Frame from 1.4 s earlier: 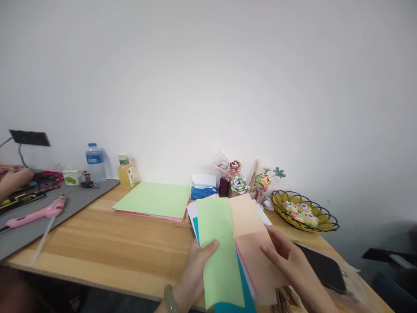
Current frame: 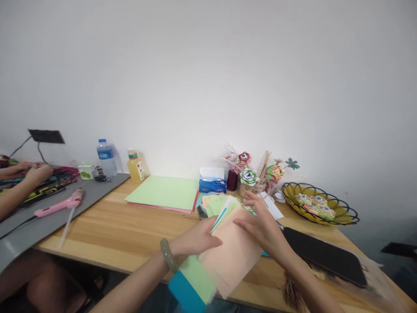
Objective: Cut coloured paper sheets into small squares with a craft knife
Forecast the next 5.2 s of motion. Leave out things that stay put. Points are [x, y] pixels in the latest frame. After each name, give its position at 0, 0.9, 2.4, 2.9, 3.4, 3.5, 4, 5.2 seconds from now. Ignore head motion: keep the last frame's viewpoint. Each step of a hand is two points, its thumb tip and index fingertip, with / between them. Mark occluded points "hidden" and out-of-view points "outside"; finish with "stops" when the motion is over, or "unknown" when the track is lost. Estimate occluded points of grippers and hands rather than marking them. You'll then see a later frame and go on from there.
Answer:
bundle of coloured paper offcuts, peach on top: [220, 252] [234, 237] [343, 205] [317, 195] [314, 189] stops
small white paper piece: [272, 207] [272, 207] [272, 207] [272, 207] [272, 207] [272, 207] [304, 205] hidden
piece of twine: hidden hidden [226, 217] [231, 214] [229, 213] [232, 212] [196, 209] [198, 209]
left hand: [222, 244]/[234, 225] [202, 243]/[202, 213] [211, 212]/[209, 217] [213, 208]/[212, 216] [213, 206]/[213, 213] [216, 207]/[216, 215] [221, 215]/[222, 223] [223, 220]/[225, 228]
right hand: [238, 218]/[242, 206] [251, 254]/[249, 238] [357, 202]/[353, 204] [324, 206]/[337, 215] [305, 210]/[310, 207] [287, 211]/[293, 209] [311, 209]/[310, 203] [268, 199]/[269, 195]

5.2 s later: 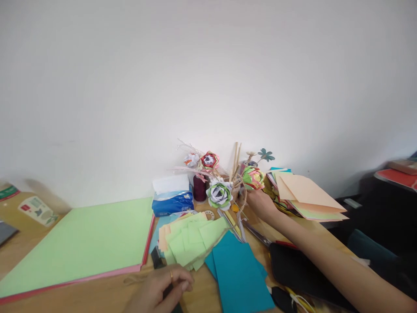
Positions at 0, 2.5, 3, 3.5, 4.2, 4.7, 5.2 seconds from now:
black smartphone: [306, 276] hidden [289, 162] [292, 184] [295, 191] stops
red and yellow scissors: [266, 242] [266, 242] [266, 242] [266, 242] [284, 234] stops
bunch of keys with black fob: [291, 302] [291, 302] [291, 302] [291, 302] [291, 302] [313, 259] [284, 195]
piece of twine: [138, 278] [140, 282] [138, 285] [134, 284] [132, 284] [135, 283] [183, 267]
left hand: [186, 280]/[191, 290] [192, 293]/[199, 302] [193, 297]/[198, 308] [188, 293]/[195, 301] [173, 287]/[180, 293] [176, 286]/[182, 292] [152, 263]/[159, 264]

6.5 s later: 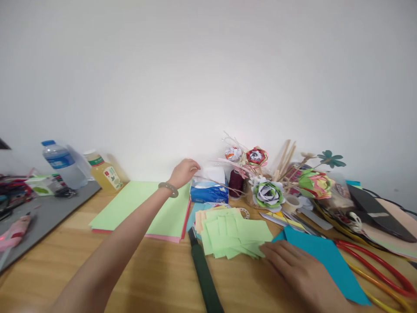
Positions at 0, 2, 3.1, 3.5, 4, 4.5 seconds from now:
piece of twine: [215, 182] [198, 178] stops
pile of small pastel paper squares: [231, 233] hidden [218, 216] stops
stack of large coloured sheets, green on top: [143, 209] [128, 205] [125, 203] [126, 203] [120, 202] [122, 203]
left hand: [197, 167]/[200, 169] [160, 233]/[168, 213] [156, 218]/[162, 215] [156, 237]/[162, 211] [153, 223]/[161, 217] [147, 212]/[159, 202]

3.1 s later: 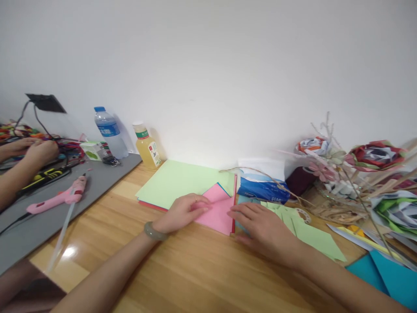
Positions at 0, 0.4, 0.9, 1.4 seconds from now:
left hand: [208, 208]/[211, 206] [207, 228]/[210, 201] [205, 213]/[211, 208] [197, 200]/[210, 191]
right hand: [236, 230]/[228, 216] [229, 209]/[229, 215] [237, 216]/[232, 216] [237, 217]/[231, 223]

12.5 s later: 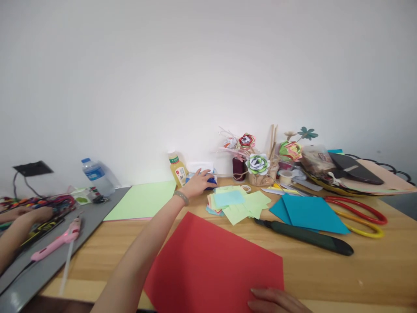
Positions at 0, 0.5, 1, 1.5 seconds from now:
left hand: [206, 184]/[217, 186] [200, 204]/[204, 193] unknown

